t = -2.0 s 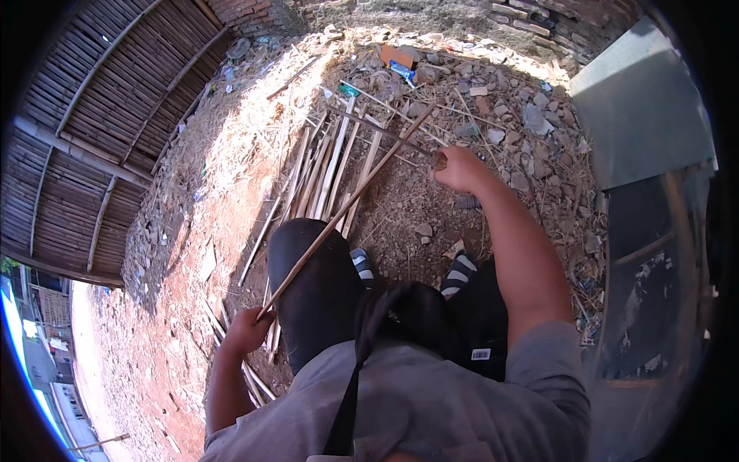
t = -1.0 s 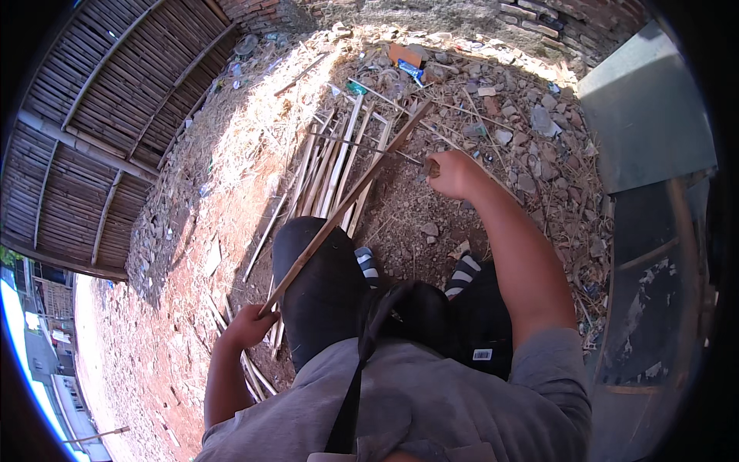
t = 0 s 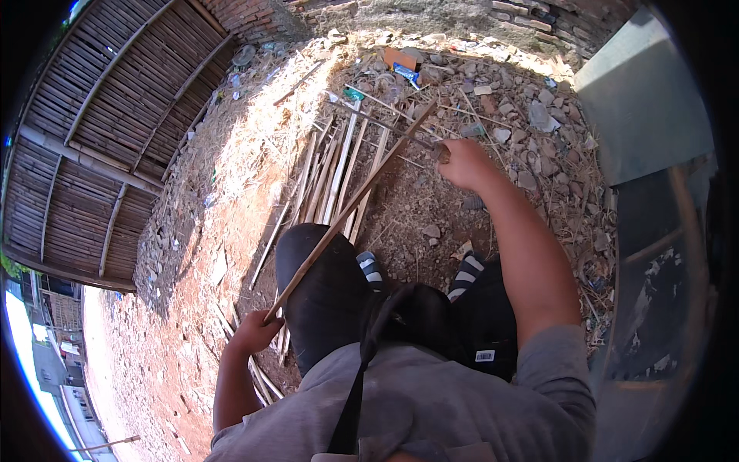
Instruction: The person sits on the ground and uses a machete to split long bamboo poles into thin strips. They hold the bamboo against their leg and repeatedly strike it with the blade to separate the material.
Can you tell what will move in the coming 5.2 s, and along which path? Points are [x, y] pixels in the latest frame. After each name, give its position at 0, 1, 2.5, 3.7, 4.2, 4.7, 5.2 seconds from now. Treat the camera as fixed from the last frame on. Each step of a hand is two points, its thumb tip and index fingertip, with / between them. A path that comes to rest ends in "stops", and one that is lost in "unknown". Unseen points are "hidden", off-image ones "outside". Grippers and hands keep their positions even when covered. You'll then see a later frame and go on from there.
machete: [390, 128] [378, 150] [411, 122] [446, 87] [450, 78] [336, 204] [363, 175]
left hand: [281, 323]/[275, 328] [282, 322]/[274, 329] [283, 321]/[274, 326] [281, 325]/[270, 331] [286, 318]/[281, 325] [281, 313]/[277, 322] [293, 312]/[291, 324]
right hand: [441, 167]/[441, 156] [433, 179]/[435, 172] [453, 166]/[451, 150] [469, 143]/[478, 133] [453, 137]/[465, 132] [405, 213]/[401, 198] [414, 201]/[416, 191]

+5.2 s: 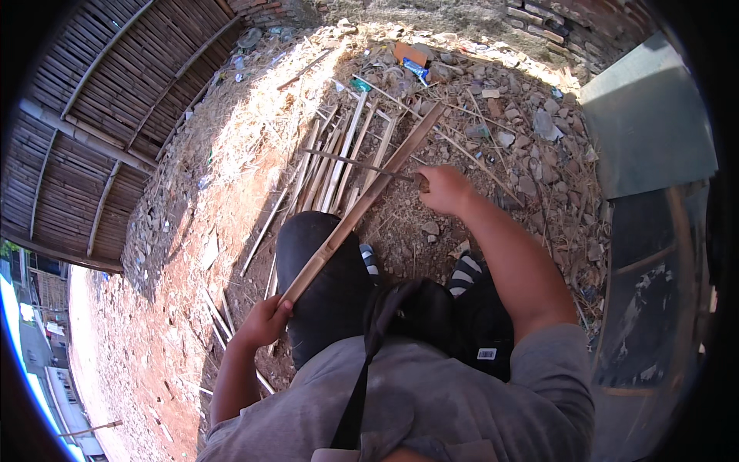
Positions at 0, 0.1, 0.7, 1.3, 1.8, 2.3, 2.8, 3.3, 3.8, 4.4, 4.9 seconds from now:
machete: [368, 166] [370, 163] [336, 225] [353, 177] [340, 208] [338, 230] [348, 203] [345, 208] [349, 214] [368, 171] [360, 165]
long flat bamboo strip: [351, 218] [352, 220] [351, 221] [348, 214] [349, 216] [353, 212] [355, 209] [354, 209] [352, 219] [349, 234] [348, 222]
left hand: [290, 303]/[286, 315] [290, 302]/[287, 315] [293, 303]/[285, 313] [293, 302]/[286, 311] [291, 304]/[283, 312] [293, 302]/[284, 309] [294, 300]/[285, 308] [291, 299]/[285, 306] [288, 306]/[281, 318] [295, 318]/[280, 318] [287, 307]/[280, 323]
right hand: [419, 196]/[420, 186] [422, 192]/[422, 182] [406, 213]/[403, 203] [418, 201]/[415, 187] [414, 206]/[409, 193] [413, 203]/[406, 190] [424, 197]/[418, 181] [425, 194]/[418, 181] [421, 203]/[417, 189] [428, 194]/[424, 180] [427, 192]/[420, 179]

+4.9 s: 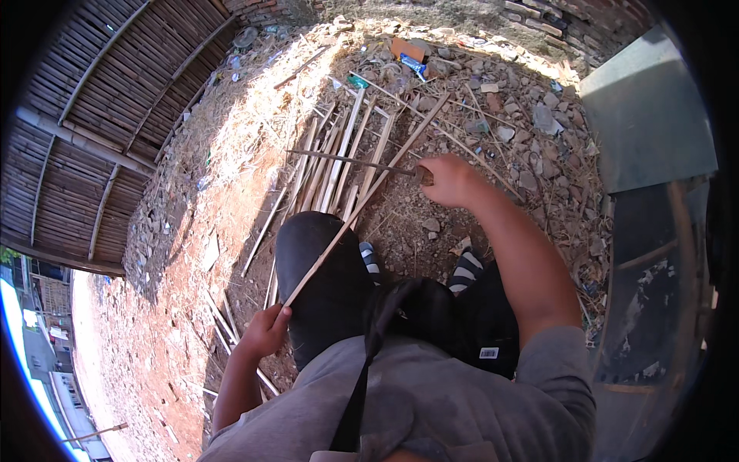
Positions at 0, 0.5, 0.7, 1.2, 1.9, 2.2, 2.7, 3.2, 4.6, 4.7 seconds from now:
machete: [361, 163] [340, 203] [368, 174] [368, 161] [373, 163] [357, 183] [392, 133] [382, 142] [342, 206] [366, 160]
right hand: [429, 190]/[423, 177] [417, 201]/[416, 189] [429, 193]/[429, 185] [431, 190]/[426, 177] [435, 187]/[430, 176] [425, 202]/[419, 192] [439, 179]/[436, 168] [435, 180]/[433, 171] [420, 199]/[414, 188] [427, 193]/[424, 182]

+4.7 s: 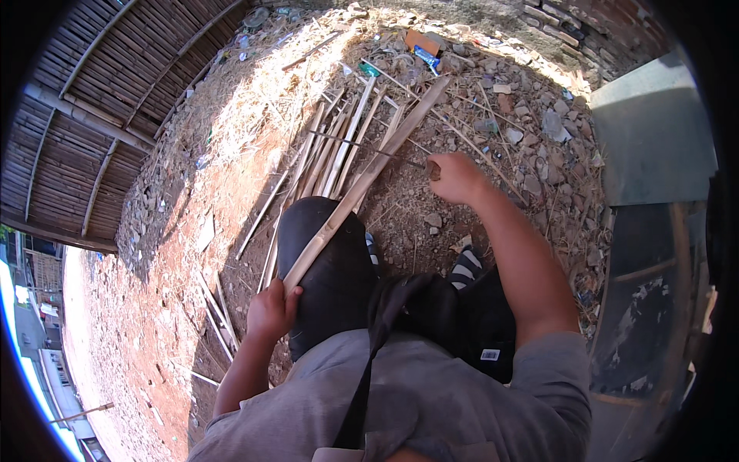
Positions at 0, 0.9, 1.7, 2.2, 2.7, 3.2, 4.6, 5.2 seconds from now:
machete: [375, 150] [430, 115] [361, 180] [358, 188] [361, 191] [362, 195] [463, 106] [425, 118]
left hand: [298, 291]/[281, 298] [292, 287]/[276, 292] [289, 302]/[274, 309] [283, 298]/[271, 308] [285, 298]/[272, 308] [282, 298]/[269, 309] [285, 295]/[269, 302] [287, 295]/[270, 303]
right hand: [435, 188]/[432, 177] [461, 160]/[460, 146] [435, 189]/[429, 171] [434, 193]/[429, 175] [435, 190]/[436, 179] [438, 187]/[436, 174] [482, 154]/[485, 140] [464, 167]/[465, 155]

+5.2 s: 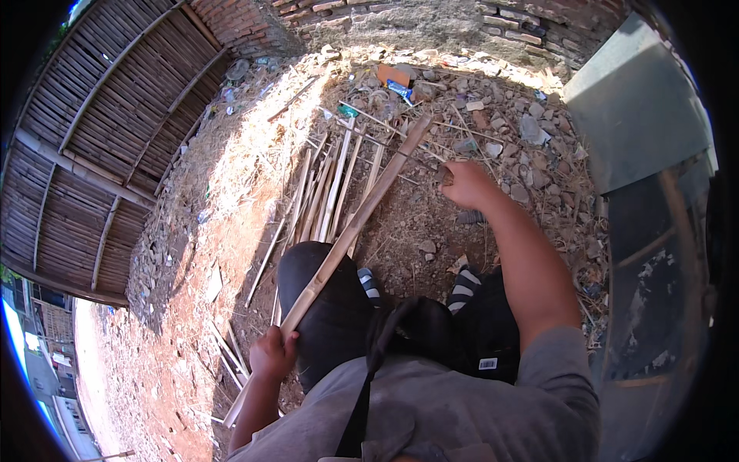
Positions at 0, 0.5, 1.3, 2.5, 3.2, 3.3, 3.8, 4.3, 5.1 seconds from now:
machete: [398, 151] [376, 174] [365, 194] [358, 202] [339, 220] [343, 223] [351, 198] [350, 202] [342, 223]
right hand: [441, 191]/[442, 179] [433, 200]/[430, 190] [431, 204]/[431, 193] [427, 212]/[428, 203] [411, 225]/[409, 211] [411, 224]/[408, 210] [412, 214]/[411, 202] [416, 215]/[415, 201] [413, 224]/[409, 211]

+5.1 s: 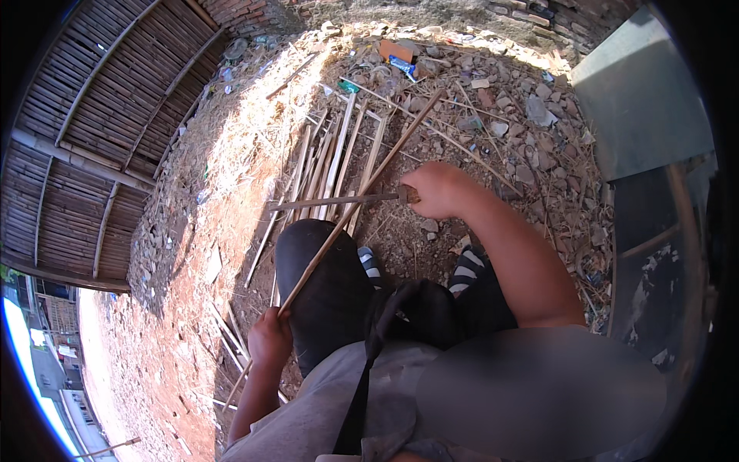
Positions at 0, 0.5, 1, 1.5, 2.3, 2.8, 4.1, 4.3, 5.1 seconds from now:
machete: [344, 200] [338, 210] [346, 187] [355, 166] [374, 147] [382, 130] [353, 171] [351, 160] [386, 129]
long flat bamboo strip: [344, 221] [342, 218] [340, 215] [342, 213] [344, 216] [344, 218] [339, 209] [335, 206] [345, 207]
right hand: [418, 202]/[415, 188] [415, 204]/[412, 193] [422, 192]/[417, 178] [426, 185]/[422, 169] [435, 178]/[432, 160] [438, 170]/[436, 158] [419, 191]/[415, 179] [420, 187]/[415, 173] [448, 165]/[448, 153]

